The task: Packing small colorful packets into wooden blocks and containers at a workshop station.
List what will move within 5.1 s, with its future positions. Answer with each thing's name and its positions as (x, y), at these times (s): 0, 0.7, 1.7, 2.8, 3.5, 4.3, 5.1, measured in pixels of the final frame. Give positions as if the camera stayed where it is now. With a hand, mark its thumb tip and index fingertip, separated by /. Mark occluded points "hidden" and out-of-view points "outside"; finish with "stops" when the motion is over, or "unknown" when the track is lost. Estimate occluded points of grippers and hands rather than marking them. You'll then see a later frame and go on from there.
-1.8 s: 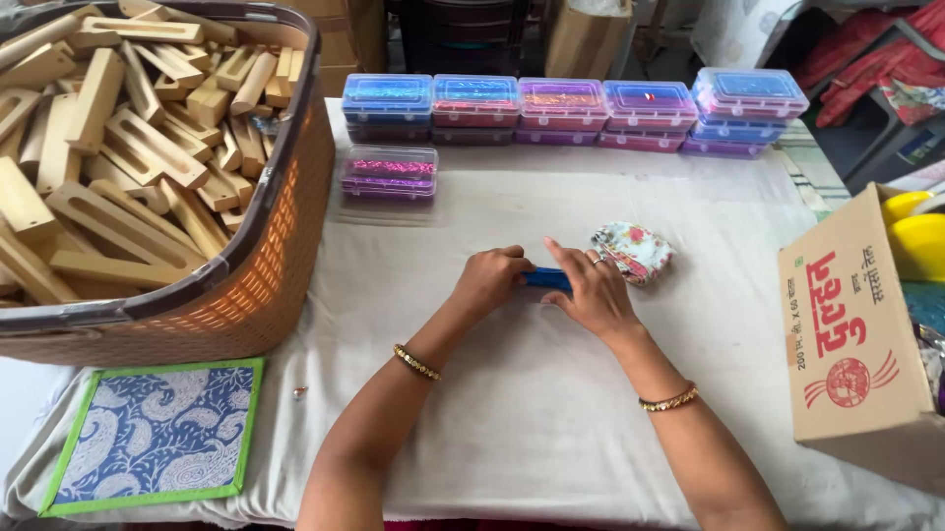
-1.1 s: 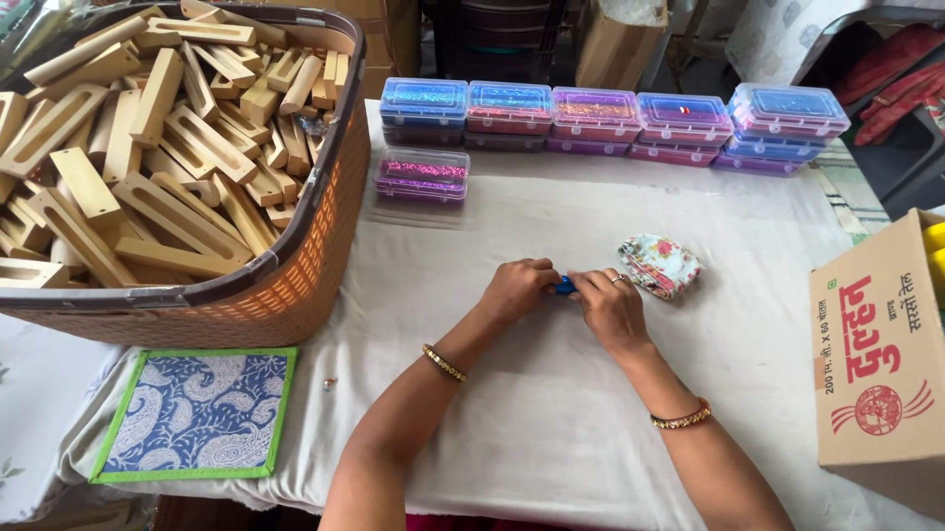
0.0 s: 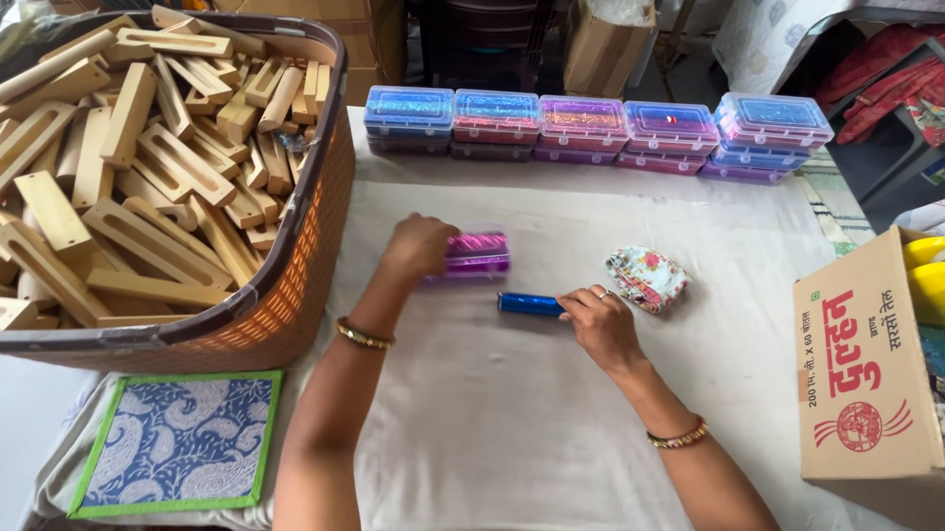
blue foil-wrapped roll: (533, 305) (464, 264) (462, 259) (458, 258) (461, 258) (481, 260) (479, 264)
clear plastic box with pink and purple rolls: (467, 255) (471, 290) (475, 281) stops
left hand: (437, 263)/(456, 238) (447, 225)/(433, 199) (448, 222)/(445, 224) (443, 218)/(445, 220) (442, 216)/(445, 218) (424, 239)/(429, 257) (454, 310)/(426, 251)
right hand: (562, 313)/(559, 299) (491, 261)/(487, 252) (481, 259)/(479, 249) (483, 259)/(479, 247) (486, 256)/(478, 249) (540, 251)/(537, 232) (504, 321)/(515, 287)

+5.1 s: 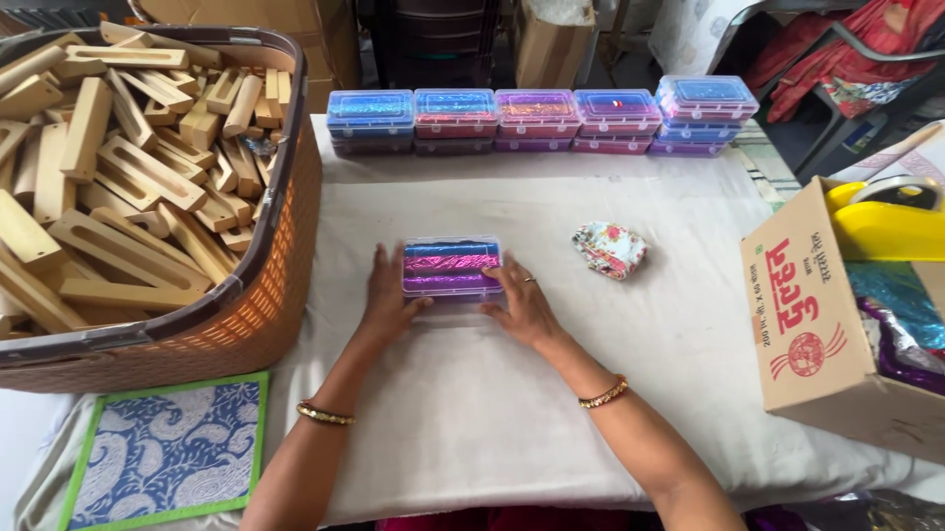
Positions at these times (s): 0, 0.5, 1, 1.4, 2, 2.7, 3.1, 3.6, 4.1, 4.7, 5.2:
blue foil-wrapped roll: (450, 249) (472, 230) (568, 121) hidden hidden hidden hidden hidden hidden hidden hidden
clear plastic box with pink and purple rolls: (450, 268) (474, 253) (576, 137) (618, 88) (645, 86) (636, 91) stops
floral cloth: (610, 249) (610, 249) (613, 237) (613, 245) (622, 242) (616, 239) (607, 229) (601, 230) (617, 231) (616, 250) (611, 251)
left hand: (431, 298)/(398, 243) (446, 277)/(415, 233) (541, 153)/(520, 144) (594, 90)/(569, 81) (619, 99)/(603, 72) (671, 189)/(693, 153) (544, 290)/(568, 248) (273, 264)/(254, 101) (231, 122)/(227, 64) (224, 139)/(221, 99) (203, 53)/(208, 9)
right hand: (479, 302)/(487, 269) (504, 289)/(501, 245) (611, 254)/(627, 209) (605, 271)/(614, 235) (611, 266)/(620, 233) (610, 261)/(617, 231) (603, 254)/(608, 221) (597, 256)/(599, 221) (585, 262)/(593, 230) (583, 286)/(592, 253) (572, 285)/(582, 254)

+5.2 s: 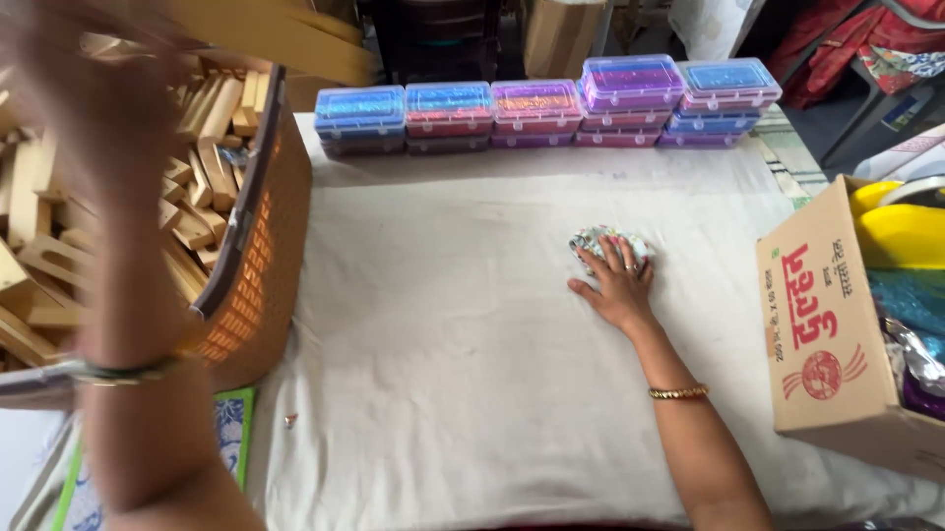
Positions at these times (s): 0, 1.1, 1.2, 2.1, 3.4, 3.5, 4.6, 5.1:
floral cloth: (608, 249) (619, 254) (623, 256) (519, 298) (588, 272) (589, 268) (604, 249) (592, 245)
slotted wooden block: (288, 47) (520, 271) (522, 275) (554, 295) (548, 293) (554, 293) (553, 280) (553, 280)
slotted wooden block: (281, 21) (515, 255) (514, 256) (506, 259) stops
left hand: (149, 57)/(147, 9) (477, 267)/(478, 252) (501, 292)/(494, 263) (523, 323)/(509, 269) (522, 302)/(525, 293) (526, 302)/(530, 293) (520, 297)/(508, 288) (540, 320)/(543, 282)
right hand: (568, 284)/(579, 251) (602, 271)/(604, 249) (610, 271)/(610, 249) (540, 321)/(515, 308) (596, 286)/(590, 267) (604, 282)/(598, 265) (596, 263)/(606, 236) (576, 270)/(610, 234)

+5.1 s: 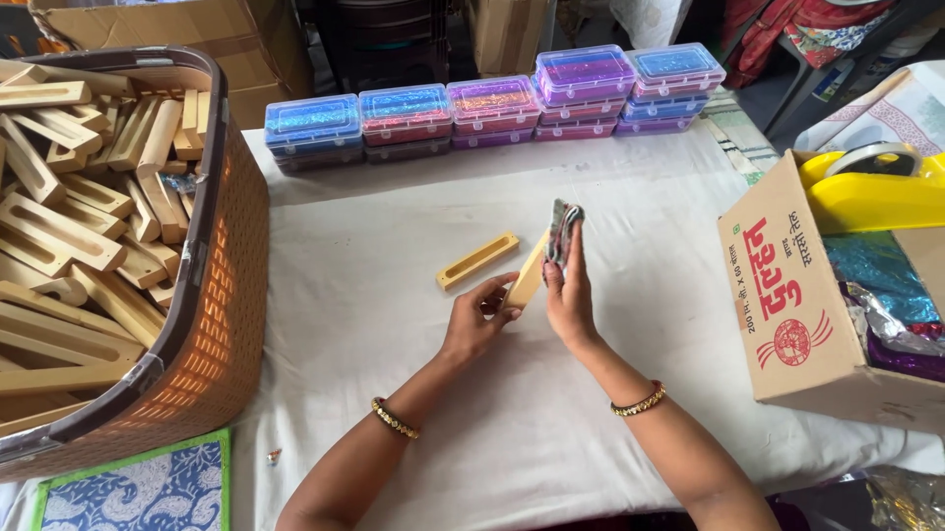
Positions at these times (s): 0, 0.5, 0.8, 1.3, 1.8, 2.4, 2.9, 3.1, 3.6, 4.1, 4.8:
floral cloth: (563, 235) (548, 269) (497, 289) (523, 290) (521, 292) (512, 272) (588, 238) (593, 227) (528, 270) (552, 273) (571, 264)
slotted wooden block: (529, 273) (535, 261) (470, 272) (504, 292) (505, 289) (468, 266) (569, 242) stops
slotted wooden block: (477, 260) (477, 260) (477, 260) (477, 260) (477, 260) (477, 260) (478, 257) (488, 262) (509, 280) (517, 285) (539, 278)
left hand: (520, 314)/(518, 276) (514, 305)/(519, 267) (479, 278)/(475, 243) (503, 286)/(513, 252) (498, 286)/(506, 254) (445, 260)/(441, 233) (458, 290)/(452, 259) (464, 287)/(462, 266) (492, 284)/(484, 270) (495, 288)/(495, 288) (503, 298)/(506, 296)
right hand: (550, 261)/(578, 222) (544, 270)/(549, 253) (515, 309)/(504, 288) (519, 293)/(520, 282) (516, 299)/(519, 281) (494, 308)/(514, 262) (591, 258)/(591, 232) (597, 249)/(602, 219) (537, 272)/(519, 257) (500, 313)/(489, 277) (565, 262)/(580, 225)

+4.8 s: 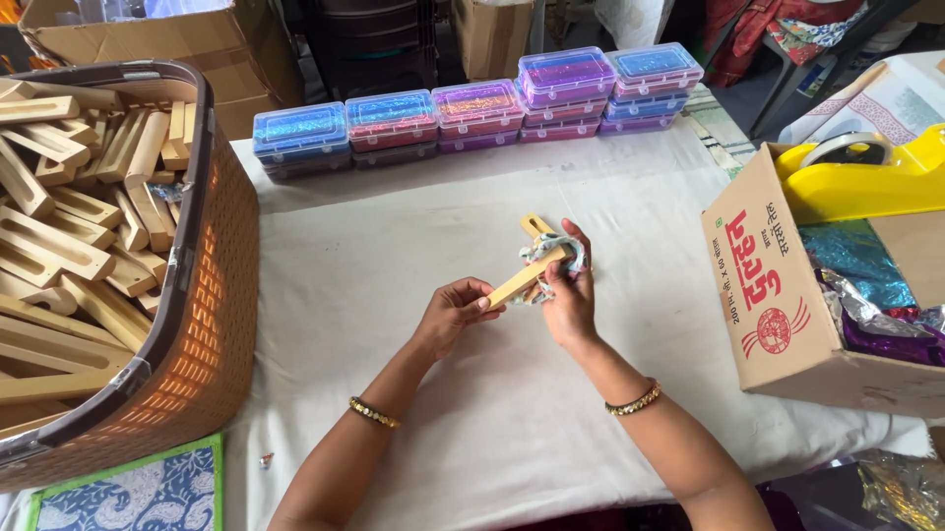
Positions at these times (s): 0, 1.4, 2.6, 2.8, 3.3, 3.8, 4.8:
floral cloth: (555, 263) (495, 299) (513, 277) (546, 263) (501, 288) stops
slotted wooden block: (526, 277) (479, 297) (466, 262) (508, 269) (486, 287) (473, 286) (474, 283)
left hand: (491, 298)/(494, 296) (488, 287)/(483, 263) (429, 253)/(430, 247) (471, 280)/(470, 271) (480, 299)/(485, 271) (496, 294)/(481, 260) (475, 283)/(472, 265)
right hand: (550, 261)/(564, 223) (483, 305)/(488, 283) (512, 279)/(513, 253) (542, 257)/(544, 234) (497, 297)/(507, 265) (497, 289)/(490, 282) (512, 294)/(502, 286)

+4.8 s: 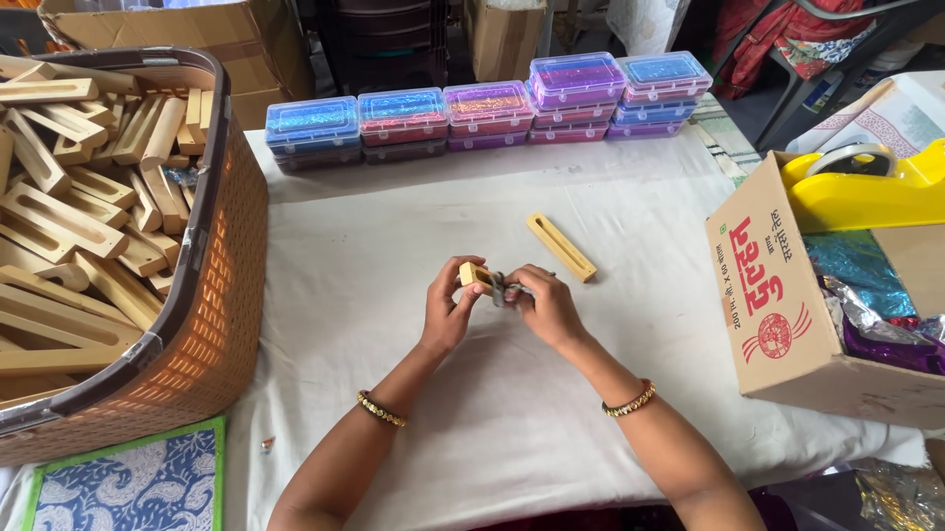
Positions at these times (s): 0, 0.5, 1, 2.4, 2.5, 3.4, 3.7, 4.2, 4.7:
floral cloth: (506, 289) (544, 261) (496, 267) (508, 290) (506, 287) (484, 295) (513, 301) (507, 293) (537, 281)
left hand: (484, 280)/(481, 263) (466, 265)/(464, 254) (455, 262)/(460, 264) (512, 297)/(493, 280) (507, 293)/(497, 279) (468, 271)/(479, 263) (463, 266)/(457, 257) (495, 304)/(501, 287) (457, 285)/(469, 262)
right hand: (519, 293)/(510, 285) (553, 265)/(546, 252) (501, 284)/(486, 261) (502, 299)/(498, 266) (503, 298)/(496, 269) (480, 325)/(488, 274) (517, 294)/(515, 278) (510, 299)/(497, 261) (537, 285)/(523, 259)

